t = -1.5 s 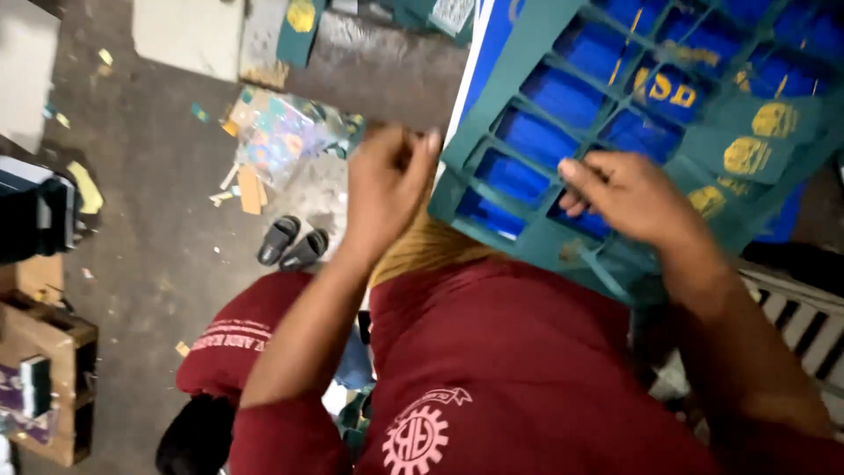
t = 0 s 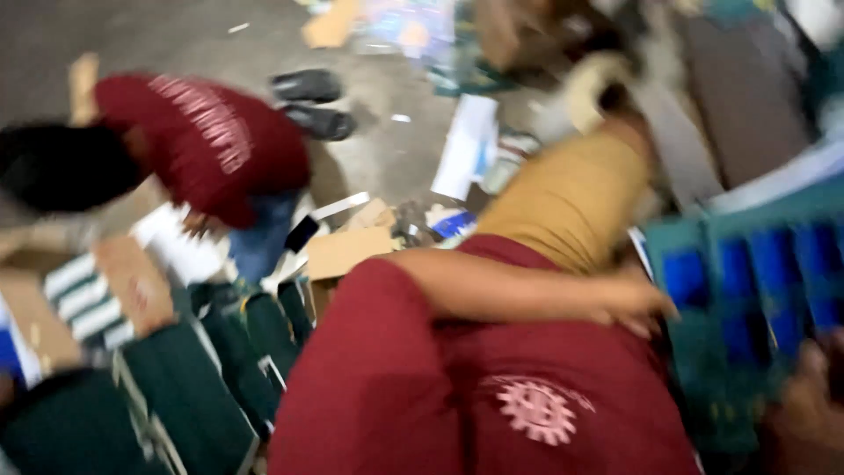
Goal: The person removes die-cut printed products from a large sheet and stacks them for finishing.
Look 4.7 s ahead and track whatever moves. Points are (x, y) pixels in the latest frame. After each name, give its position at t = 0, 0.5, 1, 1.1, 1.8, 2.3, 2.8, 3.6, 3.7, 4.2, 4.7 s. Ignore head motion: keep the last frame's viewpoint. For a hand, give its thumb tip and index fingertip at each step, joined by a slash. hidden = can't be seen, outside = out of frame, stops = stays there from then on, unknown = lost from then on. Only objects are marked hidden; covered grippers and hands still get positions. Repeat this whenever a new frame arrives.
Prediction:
green die-cut sheets: (772, 310) outside outside outside outside outside outside outside stops
stack of green printed cards: hidden (731, 302) (746, 301) (752, 300) (747, 305) (750, 297) (751, 304) (759, 301) (758, 302) (761, 305) (771, 304)
left hand: (650, 333)/(675, 320) (697, 278)/(696, 278) (710, 285)/(710, 278) (714, 290)/(711, 276) (715, 287)/(710, 279) (727, 277)/(715, 280) (725, 277)/(713, 276) (723, 288)/(713, 283) (720, 288)/(711, 281) (734, 300)/(721, 293) (770, 315)/(742, 311)
right hand: (789, 353)/(804, 346) (756, 325)/(786, 313) (759, 322)/(779, 307) (756, 328)/(770, 308) (749, 329)/(772, 314) (759, 331)/(764, 316) (786, 315)/(809, 297) (773, 321)/(797, 297) (785, 316)/(804, 296) (791, 305)/(819, 287) (761, 304)/(838, 262)

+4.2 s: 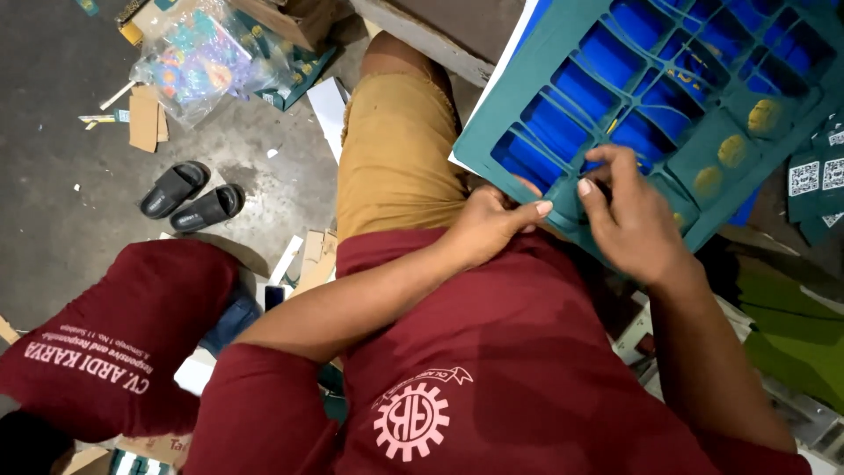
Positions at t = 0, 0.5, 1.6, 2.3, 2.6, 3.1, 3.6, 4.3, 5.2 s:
stack of green printed cards: (570, 197) (574, 192) (573, 186) (572, 190) (573, 192) (578, 194) (583, 195) (582, 196) (590, 193)
left hand: (549, 206)/(542, 202) (567, 212)/(561, 211) (556, 196)/(553, 202) (560, 206)/(551, 206) (565, 209)/(557, 206) (557, 206)/(556, 193) (556, 204)/(554, 198) (563, 213)/(535, 213) (596, 223)/(558, 199)
right hand: (585, 185)/(597, 153) (572, 194)/(600, 119) (563, 208)/(582, 114) (570, 170)/(578, 122) (579, 151)/(578, 133) (602, 140)/(582, 136) (622, 134)/(582, 137) (601, 138)/(576, 136) (625, 129)/(575, 132)

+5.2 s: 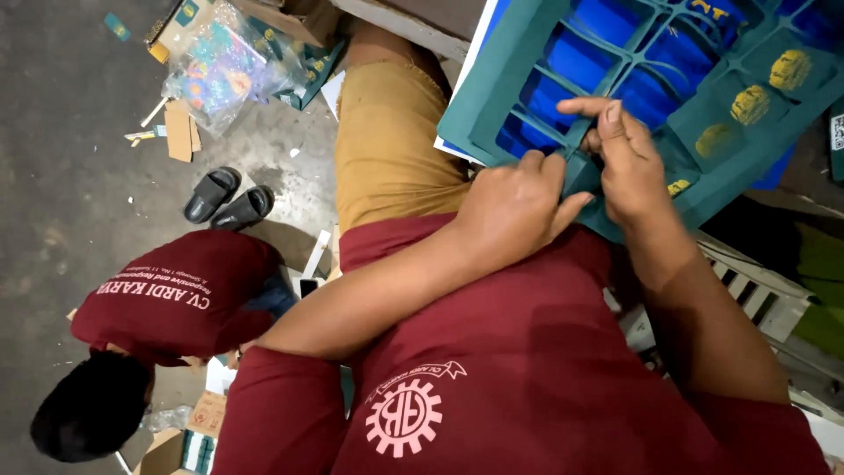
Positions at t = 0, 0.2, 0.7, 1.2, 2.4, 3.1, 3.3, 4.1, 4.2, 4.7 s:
green die-cut sheets: (653, 63) (652, 65) (643, 64) (640, 62) (613, 82) (606, 55) stops
stack of green printed cards: (580, 173) (579, 174) (579, 178) (590, 187) (460, 148) outside outside outside outside outside
left hand: (587, 203)/(547, 180) (586, 203)/(549, 179) (585, 210)/(558, 192) (588, 230)/(583, 221) (433, 153)/(429, 161) outside outside outside outside outside
right hand: (613, 104)/(565, 110) (613, 104)/(565, 112) (610, 92)/(553, 107) (624, 80)/(541, 110) (533, 150)/(545, 92) outside outside outside outside outside

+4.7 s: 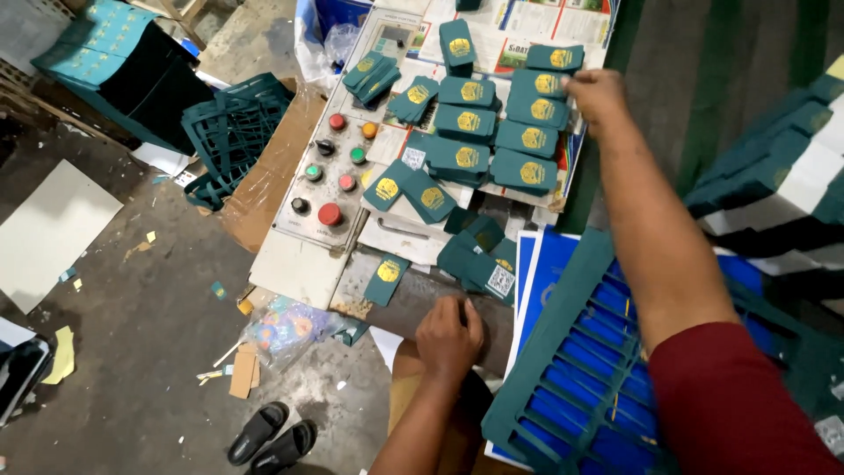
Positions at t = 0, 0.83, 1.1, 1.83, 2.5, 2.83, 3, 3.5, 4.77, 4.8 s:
green die-cut sheets: (633, 376) (633, 376) (632, 360) (641, 372) (631, 366) (626, 363) (626, 361) (628, 356) (644, 358) (643, 358)
stack of green printed cards: (539, 86) hidden hidden (641, 148) stops
stack of green printed cards: hidden (726, 378) (731, 385) (756, 415) (742, 405) (743, 405) (744, 403) (748, 400) (737, 391) (736, 390)
left hand: (468, 303)/(461, 309) (459, 298)/(452, 297) (625, 401)/(635, 387) (722, 433)/(727, 403) (728, 409)/(722, 372) (728, 412)/(717, 389) (727, 411)/(714, 392) (709, 405)/(712, 390) (732, 391)/(703, 370) (732, 390)/(702, 370)
right hand: (564, 83)/(572, 78) (790, 431)/(797, 404) (773, 428)/(773, 405) (755, 449)/(763, 418) (802, 443)/(823, 425) (783, 435)/(789, 419) (781, 431)/(792, 414) (788, 414)/(771, 410) (768, 402)/(774, 387) (767, 401)/(774, 387)

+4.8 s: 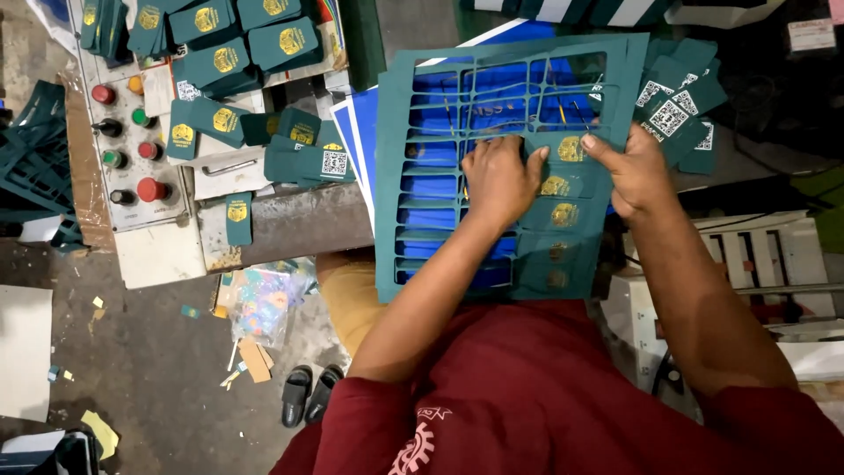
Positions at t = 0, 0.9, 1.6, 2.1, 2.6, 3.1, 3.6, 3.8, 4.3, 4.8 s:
left hand: (544, 150)/(521, 149) (536, 148)/(516, 155) (535, 149)/(513, 151) (529, 153)/(514, 136) (586, 160)/(570, 130) (585, 172)/(568, 128) (587, 156)/(563, 122) (585, 156)/(561, 123) (592, 154)/(562, 125) (576, 174)/(558, 123)
right hand: (587, 140)/(591, 125) (607, 115)/(585, 118) (597, 133)/(583, 112) (595, 152)/(581, 112) (598, 155)/(587, 112) (594, 157)/(581, 112) (590, 148)/(584, 115) (597, 143)/(610, 116) (597, 107)/(610, 123) (584, 126)/(596, 148)

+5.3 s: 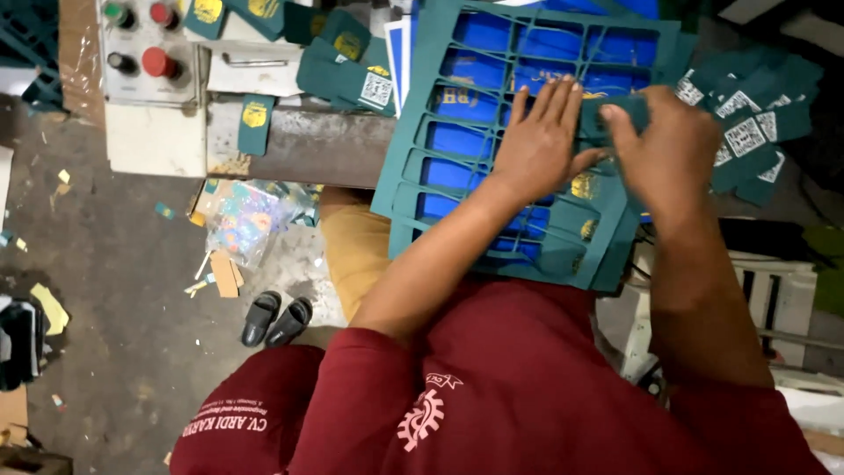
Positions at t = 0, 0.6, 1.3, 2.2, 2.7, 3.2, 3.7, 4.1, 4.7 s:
green die-cut sheets: (525, 142) (525, 143) (513, 158) (513, 158) (513, 158) (513, 158) (492, 140) (472, 144) (470, 141)
stack of green printed cards: (612, 116) (633, 111) (504, 165) outside outside hidden hidden hidden hidden
left hand: (600, 154)/(574, 83) (607, 172)/(572, 74) (524, 191)/(516, 149) (330, 260)/(310, 232) (331, 268)/(320, 250) (325, 258)/(314, 238) (463, 219)/(474, 196) (508, 222)/(519, 185) (520, 223)/(527, 180)
right hand: (614, 116)/(642, 109) (677, 109)/(642, 109) (556, 167)/(532, 175) outside outside unknown

